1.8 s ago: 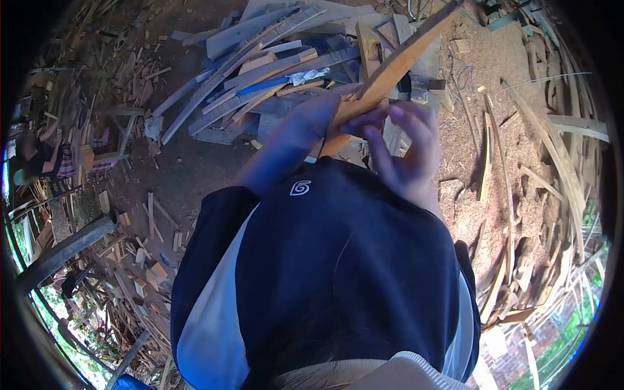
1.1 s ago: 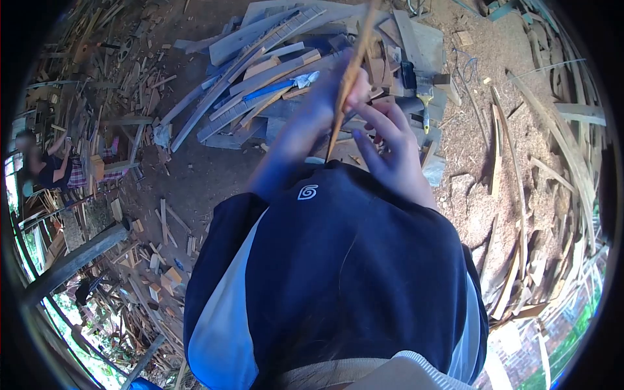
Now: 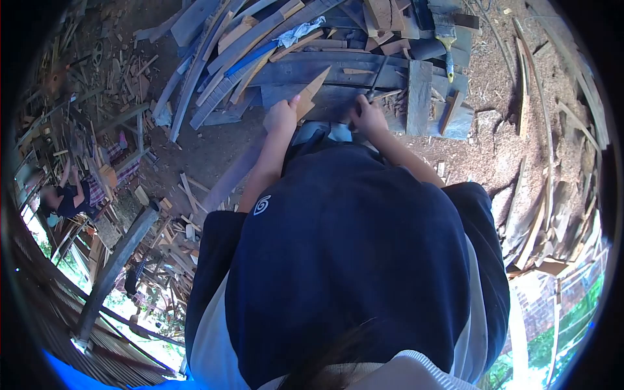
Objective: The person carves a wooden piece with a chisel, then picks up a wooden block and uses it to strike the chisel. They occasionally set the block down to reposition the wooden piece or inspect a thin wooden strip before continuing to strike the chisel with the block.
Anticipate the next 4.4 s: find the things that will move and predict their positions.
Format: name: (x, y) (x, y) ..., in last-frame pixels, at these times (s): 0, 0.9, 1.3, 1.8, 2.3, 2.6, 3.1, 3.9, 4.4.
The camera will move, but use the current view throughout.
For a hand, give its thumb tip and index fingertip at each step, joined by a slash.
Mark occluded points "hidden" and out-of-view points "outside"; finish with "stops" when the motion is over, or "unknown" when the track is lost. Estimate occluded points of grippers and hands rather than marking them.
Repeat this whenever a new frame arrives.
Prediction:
long tapered wooden piece: (300, 105) (294, 110) (342, 82) (342, 93) stops
wooden-handled chisel: (367, 97) (386, 116) (383, 108) (375, 102) (370, 101) (372, 92) (371, 104) (376, 99) (373, 98)
left hand: (296, 95)/(286, 109) (334, 82)/(323, 88) (343, 70)/(330, 72) (345, 85)/(321, 81) stops
right hand: (351, 111)/(359, 99) (387, 116)/(383, 102) (394, 103)/(382, 91) (377, 91)/(368, 82) (367, 89)/(360, 86) (364, 76)/(361, 78) (361, 102)/(370, 93) (373, 98)/(376, 91) (379, 110)/(380, 99)

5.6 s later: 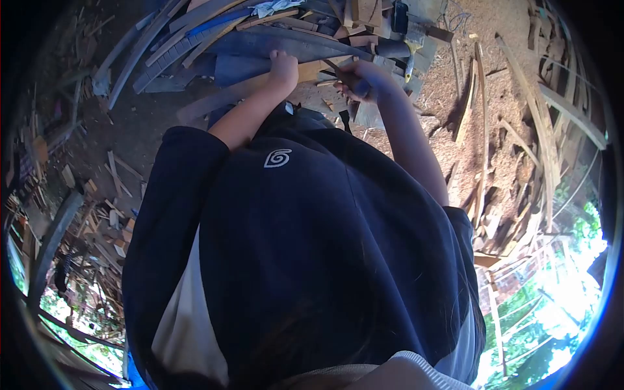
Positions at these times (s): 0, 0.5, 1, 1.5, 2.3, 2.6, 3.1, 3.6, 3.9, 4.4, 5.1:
long tapered wooden piece: (261, 83) (254, 114) stops
wooden-handled chisel: (349, 80) (354, 69) (344, 71) (354, 61) (339, 50) (355, 56) (353, 57) (343, 51) (337, 45) (330, 52) (335, 45)
grey rectangular wooden block: hidden hidden (377, 79) (376, 79) (371, 49) (464, 100) (472, 83) (393, 81) (379, 79) (370, 75) (375, 46)
left hand: (290, 70)/(293, 64) (361, 89)/(381, 65) (349, 81)/(358, 66) (361, 72)/(369, 60) (351, 64)/(349, 46) (360, 69)/(361, 49) (356, 72)/(360, 51) (347, 64)/(351, 44) (343, 57)/(345, 39) (333, 60)/(340, 47) (343, 62)/(343, 37)
right hand: (339, 67)/(338, 74) (343, 53)/(335, 52) (364, 101)/(385, 100) (364, 110)/(395, 105) (378, 122)/(415, 79) (436, 174)/(506, 107) (445, 140)/(491, 91) (378, 142)/(421, 115) (370, 142)/(412, 111) (360, 139)/(406, 103) (367, 117)/(409, 75)

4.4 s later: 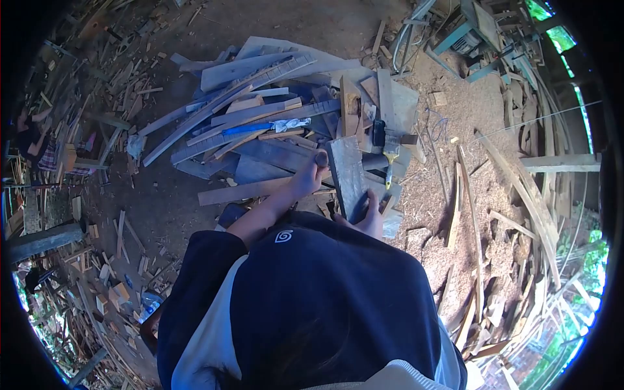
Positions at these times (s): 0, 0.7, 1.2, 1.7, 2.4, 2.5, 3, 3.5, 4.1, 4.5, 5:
wooden-handled chisel: (321, 159) (326, 155) (327, 166) (320, 165) (317, 167) (317, 164) (311, 144) (317, 159) (318, 148) (318, 156) (316, 153)
grey rectangular wooden block: (348, 175) (348, 154) (333, 148) (326, 153) (327, 152) (330, 150) (354, 150) (326, 140) (320, 121) (319, 134) (322, 133)
left hand: (323, 165)/(327, 155) (331, 168)/(332, 150) (337, 173)/(339, 157) (327, 167)/(334, 157) (325, 172)/(331, 160) (324, 169)/(328, 158) (318, 153)/(317, 142) (330, 163)/(332, 149) (315, 156)/(322, 146) (325, 159)/(329, 145) (323, 156)/(330, 142)
right hand: (338, 217)/(371, 189) (342, 200)/(371, 168) (344, 192)/(362, 161) (333, 194)/(353, 164) (333, 191)/(350, 163) (332, 190)/(351, 163) (346, 188)/(371, 166) (326, 178)/(349, 157) (323, 168)/(349, 141) (322, 172)/(346, 151) (322, 169)/(347, 147)

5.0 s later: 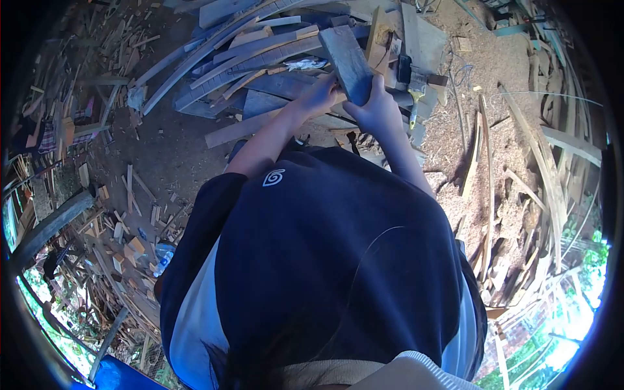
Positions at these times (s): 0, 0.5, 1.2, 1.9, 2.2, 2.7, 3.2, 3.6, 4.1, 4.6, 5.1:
wooden-handled chisel: (337, 86) (318, 87) (352, 84) (327, 80) (332, 84) (352, 88) (344, 91) (338, 79) (334, 82) (325, 89) (330, 78)
grey rectangular wooden block: (347, 63) (383, 114) (431, 79) (408, 98) (402, 102) (405, 66) (358, 62) (386, 48) (383, 125) (382, 136) (377, 139)
left hand: (346, 89)/(354, 74) (328, 95)/(329, 82) (351, 90)/(358, 82) (334, 92)/(337, 78) (337, 96)/(344, 83) (351, 96)/(358, 84) (350, 95)/(359, 84) (343, 91)/(347, 80) (348, 94)/(336, 83) (341, 91)/(339, 87) (339, 87)/(331, 77)
right hand: (347, 104)/(375, 81) (373, 140)/(388, 139) (394, 104)/(430, 89) (384, 124)/(408, 117) (379, 127)/(399, 123) (369, 104)/(410, 82) (360, 108)/(388, 83) (369, 94)/(399, 82) (372, 151)/(392, 150) (371, 160)/(392, 158) (365, 163)/(389, 157)

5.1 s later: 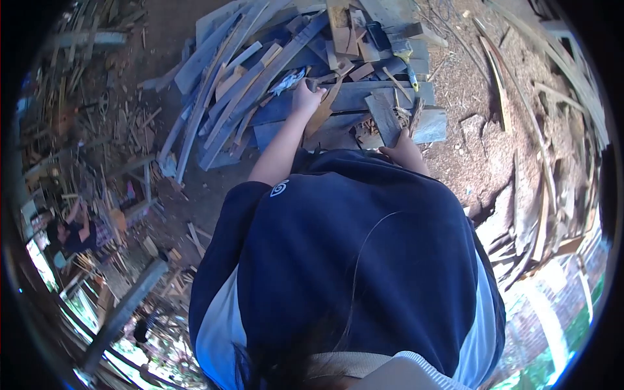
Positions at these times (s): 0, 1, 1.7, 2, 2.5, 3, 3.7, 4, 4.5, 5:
long tapered wooden piece: (318, 117) (318, 117) (316, 128) (312, 128) (315, 115) (324, 117) stops
wooden-handled chisel: (312, 85) (297, 94) (301, 96) (271, 106) (291, 84) (309, 72) (312, 87) (318, 90) (331, 93) (312, 105)
grey rectangular wooden block: (384, 119) (376, 114) (372, 100) (372, 100) (372, 100) (369, 109) stops
thin pencil-like wooden stick: hidden hidden hidden (281, 96) (300, 79) hidden hidden hidden hidden hidden
left hand: (324, 88)/(313, 83) (309, 89)/(307, 93) (313, 96)/(309, 97) (275, 89)/(274, 93) (309, 82)/(304, 79) (331, 67)/(321, 70) (329, 82)/(321, 82) (336, 87)/(329, 87) (347, 92)/(341, 90) (332, 100)/(328, 99)
right hand: (382, 148)/(405, 131) (376, 144)/(397, 130) (342, 116)/(335, 100) (343, 111)/(337, 102) (342, 99)/(336, 87) (372, 109)/(373, 95) (377, 129)/(380, 115) (378, 136)/(382, 120) (370, 137)/(381, 119) (359, 134)/(382, 114)

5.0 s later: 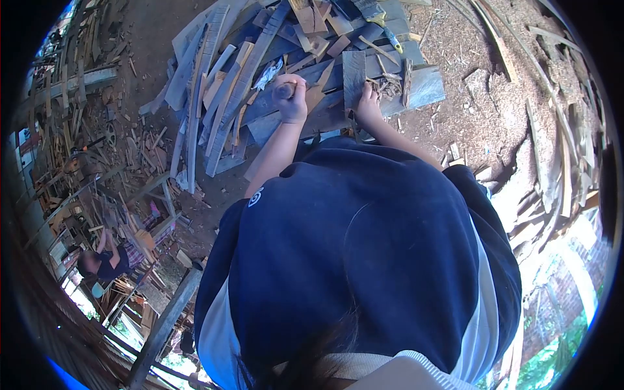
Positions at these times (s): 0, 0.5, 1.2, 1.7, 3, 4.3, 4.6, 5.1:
long tapered wooden piece: (311, 98) (311, 98) (311, 98) (312, 96) (280, 133) stops
wooden-handled chisel: (284, 92) (281, 90) (289, 94) (285, 90) (292, 85) (304, 88) (305, 79) (302, 75)
grey rectangular wooden block: (353, 82) (353, 80) (354, 69) (354, 69) (354, 78) (290, 71) outside outside
left hand: (303, 81)/(298, 81) (300, 79)/(293, 80) (306, 88)/(300, 85) (303, 82)/(295, 80) (308, 76)/(302, 76) (317, 76)/(317, 68) (313, 75)/(304, 74) (314, 73)/(308, 72)
right hand: (348, 109)/(368, 83) (346, 108)/(365, 84) (335, 104)/(320, 78) (334, 104)/(319, 78) (344, 105)/(363, 77) (333, 107)/(341, 97) (294, 96)/(299, 57) (284, 75)/(289, 46)

